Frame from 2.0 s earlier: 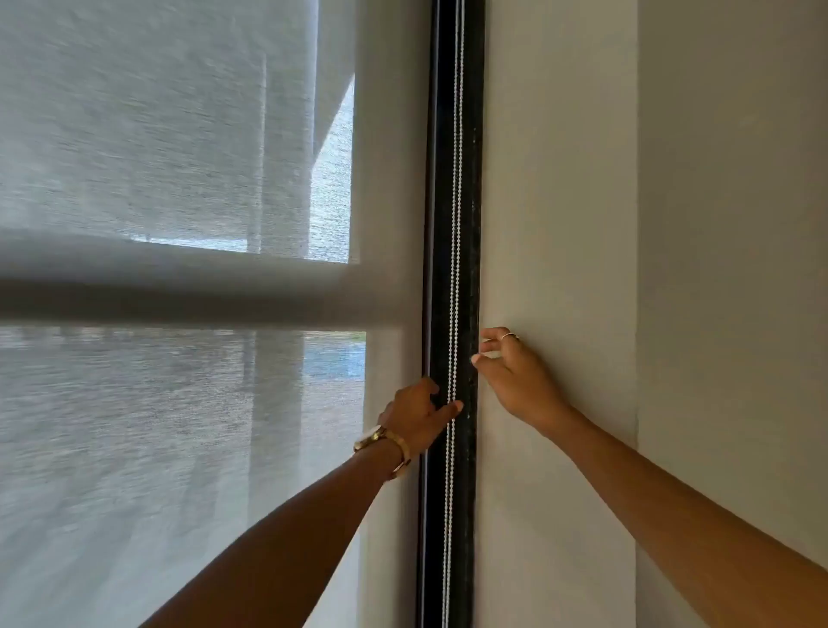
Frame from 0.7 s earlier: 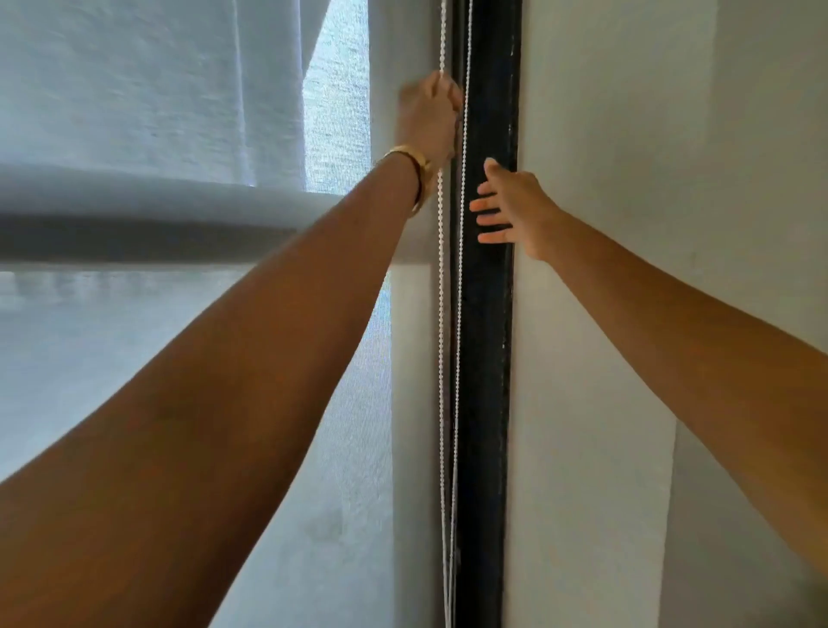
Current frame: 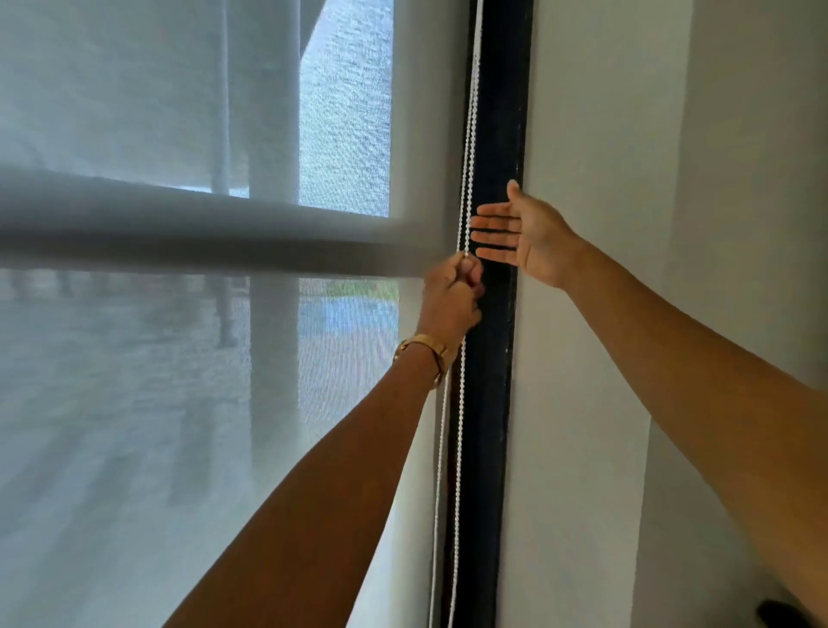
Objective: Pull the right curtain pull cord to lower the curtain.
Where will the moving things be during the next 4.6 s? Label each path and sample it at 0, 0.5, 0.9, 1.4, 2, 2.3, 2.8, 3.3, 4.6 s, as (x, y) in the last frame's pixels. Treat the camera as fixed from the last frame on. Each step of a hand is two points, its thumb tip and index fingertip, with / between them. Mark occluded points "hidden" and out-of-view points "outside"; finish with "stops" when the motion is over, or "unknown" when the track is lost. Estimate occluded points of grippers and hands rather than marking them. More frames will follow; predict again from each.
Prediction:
white beaded pull cord: (462, 311) (463, 400) (491, 370) (486, 362) (469, 278) (465, 308) (476, 313) (473, 309) (490, 360)
grey roller blind: (220, 311) (178, 422) (161, 380) (200, 342) (247, 273) (246, 295) (232, 305) (236, 304) (256, 303)
left hand: (459, 289)/(475, 282) (447, 495)/(458, 507) (422, 331)/(479, 366) (484, 145)/(500, 178) (464, 247)/(476, 245) (460, 377)/(469, 384) (460, 488)/(468, 498) (448, 427)/(463, 435) (483, 326)/(500, 337)
right hand: (507, 187)/(475, 217) (482, 170)/(450, 180) (511, 217)/(493, 210) (471, 469)/(460, 495) (499, 378)/(460, 385) (505, 266)/(477, 272) (482, 225)/(454, 213) (480, 308)/(465, 302) (478, 456)/(456, 447)

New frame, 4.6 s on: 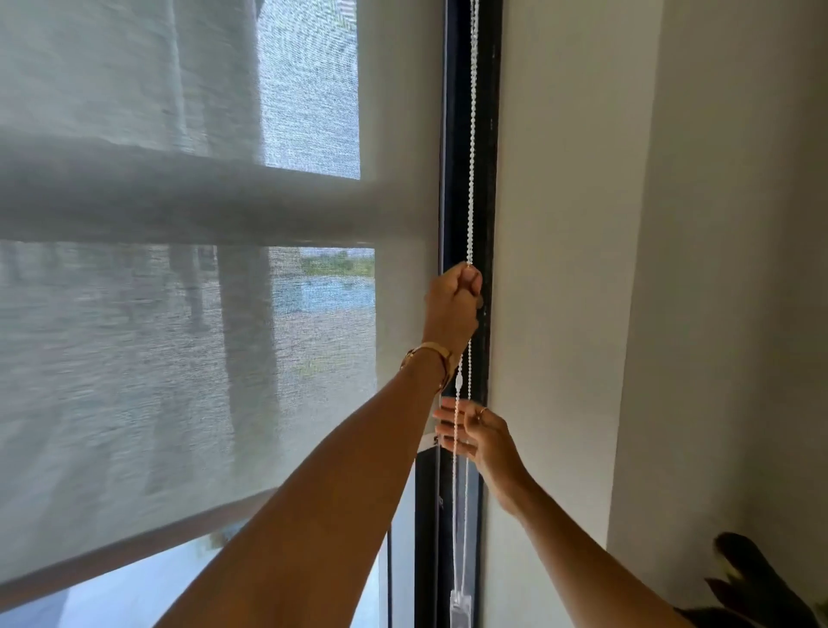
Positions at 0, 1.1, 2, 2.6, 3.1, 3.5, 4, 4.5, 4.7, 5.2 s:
white beaded pull cord: (468, 317) (440, 325) (450, 299) (470, 312) (464, 305) (466, 289) (490, 270) (494, 275) (499, 291) (490, 291)
grey roller blind: (220, 265) (182, 220) (201, 145) (212, 132) (183, 111) (159, 79) (159, 79) (137, 59) (139, 38) (164, 45)
left hand: (461, 284)/(479, 293) (431, 428)/(444, 434) (440, 223)/(471, 228) (457, 277)/(477, 269) (463, 315)/(477, 309) (461, 327)/(479, 311) (474, 328)/(498, 309) (479, 330)/(506, 312) (477, 359)/(505, 343) (470, 363)/(497, 358)
right hand: (459, 415)/(438, 407) (449, 211)/(420, 205) (452, 415)/(441, 415) (465, 463)/(454, 481) (479, 382)/(458, 360) (491, 178)/(458, 187) (501, 150)/(471, 123) (511, 159)/(487, 131) (516, 202)/(492, 178) (503, 203)/(481, 197)

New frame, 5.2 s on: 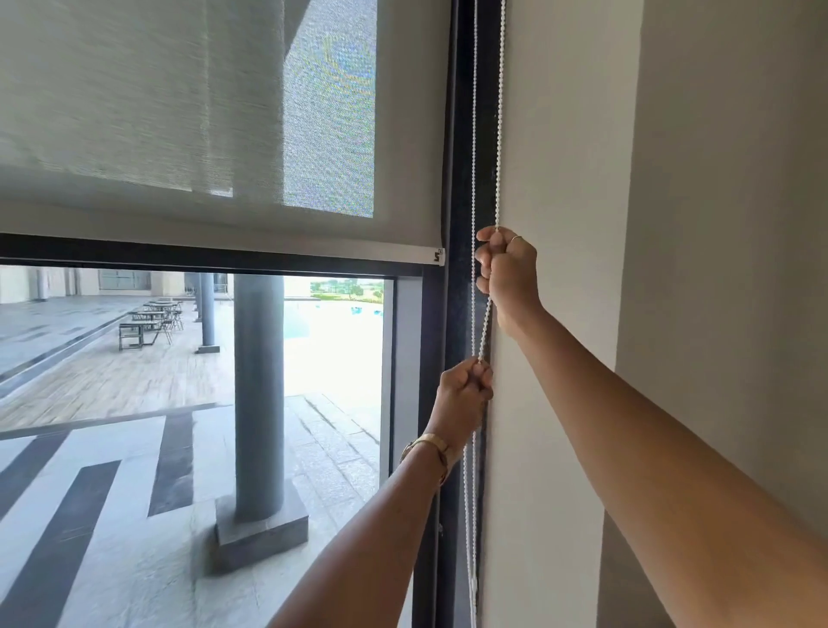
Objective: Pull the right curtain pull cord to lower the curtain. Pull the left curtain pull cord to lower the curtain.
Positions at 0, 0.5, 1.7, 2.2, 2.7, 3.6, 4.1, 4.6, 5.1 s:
white beaded pull cord: (485, 324) (470, 308) hidden hidden hidden hidden hidden hidden hidden
grey roller blind: (222, 124) outside outside outside hidden hidden hidden hidden hidden
left hand: (467, 389)/(491, 385) (456, 359)/(474, 364) outside unknown
right hand: (497, 246)/(477, 241) (483, 251)/(466, 256) outside unknown

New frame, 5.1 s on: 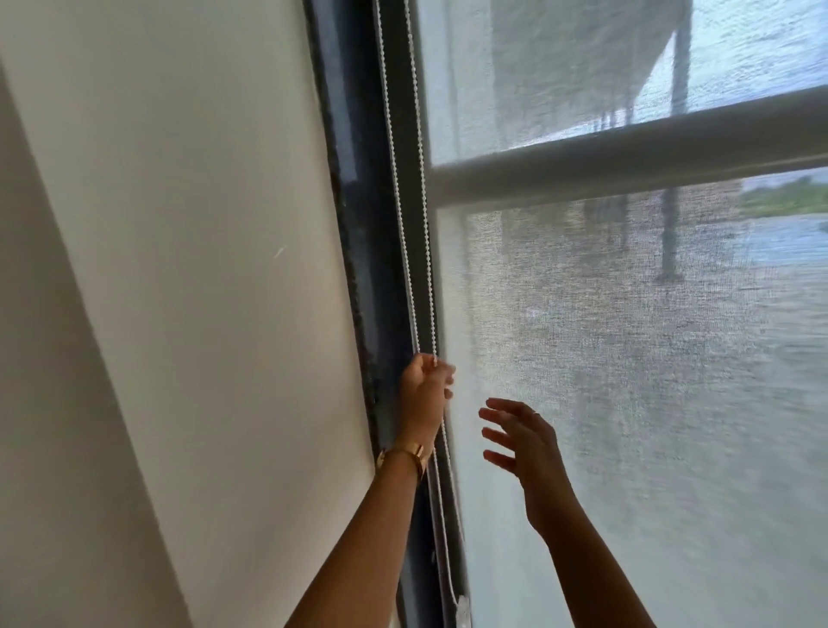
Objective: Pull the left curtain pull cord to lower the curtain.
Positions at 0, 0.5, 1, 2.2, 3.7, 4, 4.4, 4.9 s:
white beaded pull cord: (422, 311) (447, 312) (426, 304) (419, 338) (466, 314) (449, 314) (441, 319) (436, 331)
grey roller blind: (634, 311) (634, 311) (658, 288) (649, 334) (671, 278) (667, 260) (652, 248) (632, 226)
left hand: (449, 367)/(450, 366) (424, 107)/(457, 115) (392, 132)/(409, 152) (417, 321)/(431, 348) (413, 35)/(454, 70) (406, 29)/(443, 11) (420, 179)/(431, 185) (439, 365)/(456, 356)
right hand: (496, 413)/(484, 401) (445, 397)/(435, 385) (445, 430)/(424, 438) (397, 116)/(369, 143) (473, 395)/(458, 406) (465, 457)/(451, 476) (439, 481)/(438, 491) (462, 327)/(426, 357)

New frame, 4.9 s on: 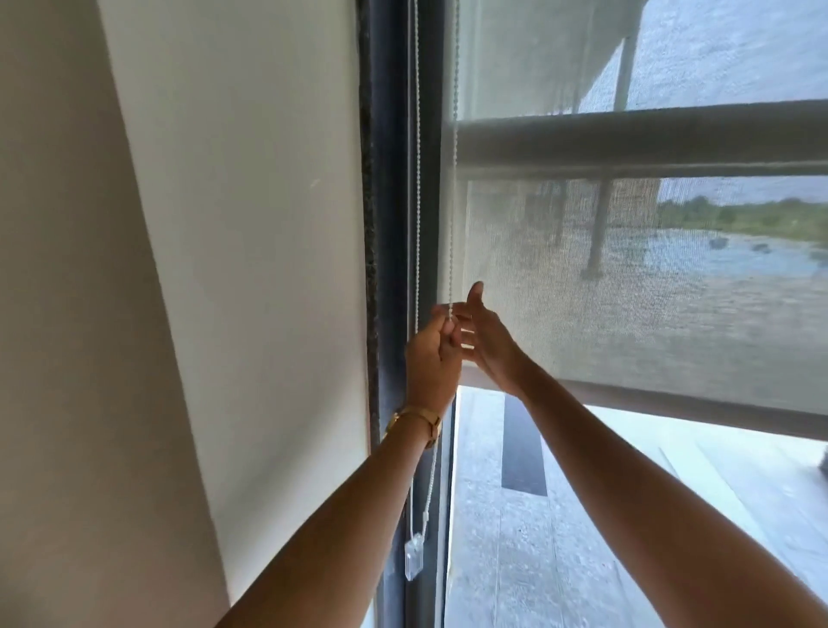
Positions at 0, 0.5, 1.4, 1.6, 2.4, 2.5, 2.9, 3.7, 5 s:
white beaded pull cord: (448, 291) (437, 299) (436, 328) (439, 337) (453, 316) (465, 320) (483, 309) (471, 285) (434, 287)
grey roller blind: (634, 207) (641, 201) (623, 174) (621, 178) (644, 145) (644, 145) (644, 145) (688, 85) (655, 18)
left hand: (449, 325)/(464, 317) (427, 377)/(447, 384) (415, 479)/(434, 488) (422, 488)/(440, 499) (468, 546)/(451, 553) (475, 548)/(460, 556) (490, 412)/(477, 412) (479, 25)/(511, 69) (423, 292)/(438, 302)
right hand: (474, 289)/(432, 317) (450, 162)/(420, 188) (444, 206)/(430, 214) (445, 222)/(433, 235) (467, 219)/(457, 231) (469, 221)/(460, 231) (493, 245)/(481, 233) (474, 268)/(469, 265) (434, 401)/(415, 379)

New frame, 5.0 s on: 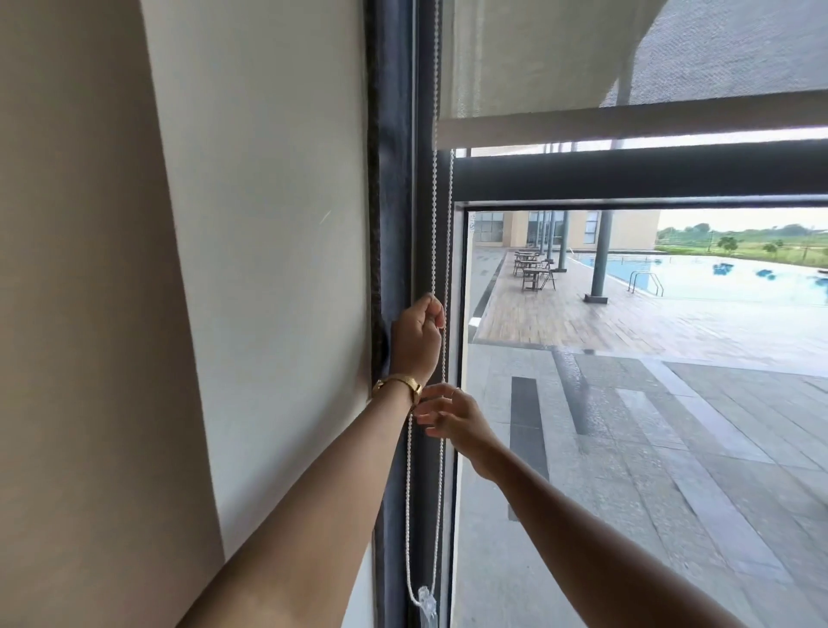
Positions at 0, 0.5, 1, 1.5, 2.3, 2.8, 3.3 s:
white beaded pull cord: (436, 311) (433, 290) (418, 272) (424, 264) (417, 238) (414, 234) (411, 242)
grey roller blind: (634, 69) (629, 52) (617, 32) (635, 19) (632, 36) (635, 6) (643, 10)
left hand: (425, 315)/(440, 325) (427, 313)/(441, 322) (416, 312)/(427, 327) (409, 299)/(424, 315) (399, 215)/(419, 234) (395, 265)/(411, 284) (387, 273)/(404, 287)
right hand: (436, 423)/(418, 401) (440, 347)/(432, 335) (431, 258)/(414, 256) (452, 285)/(436, 286) (434, 331)/(423, 339) (431, 308)/(420, 307) (431, 299)/(417, 300)

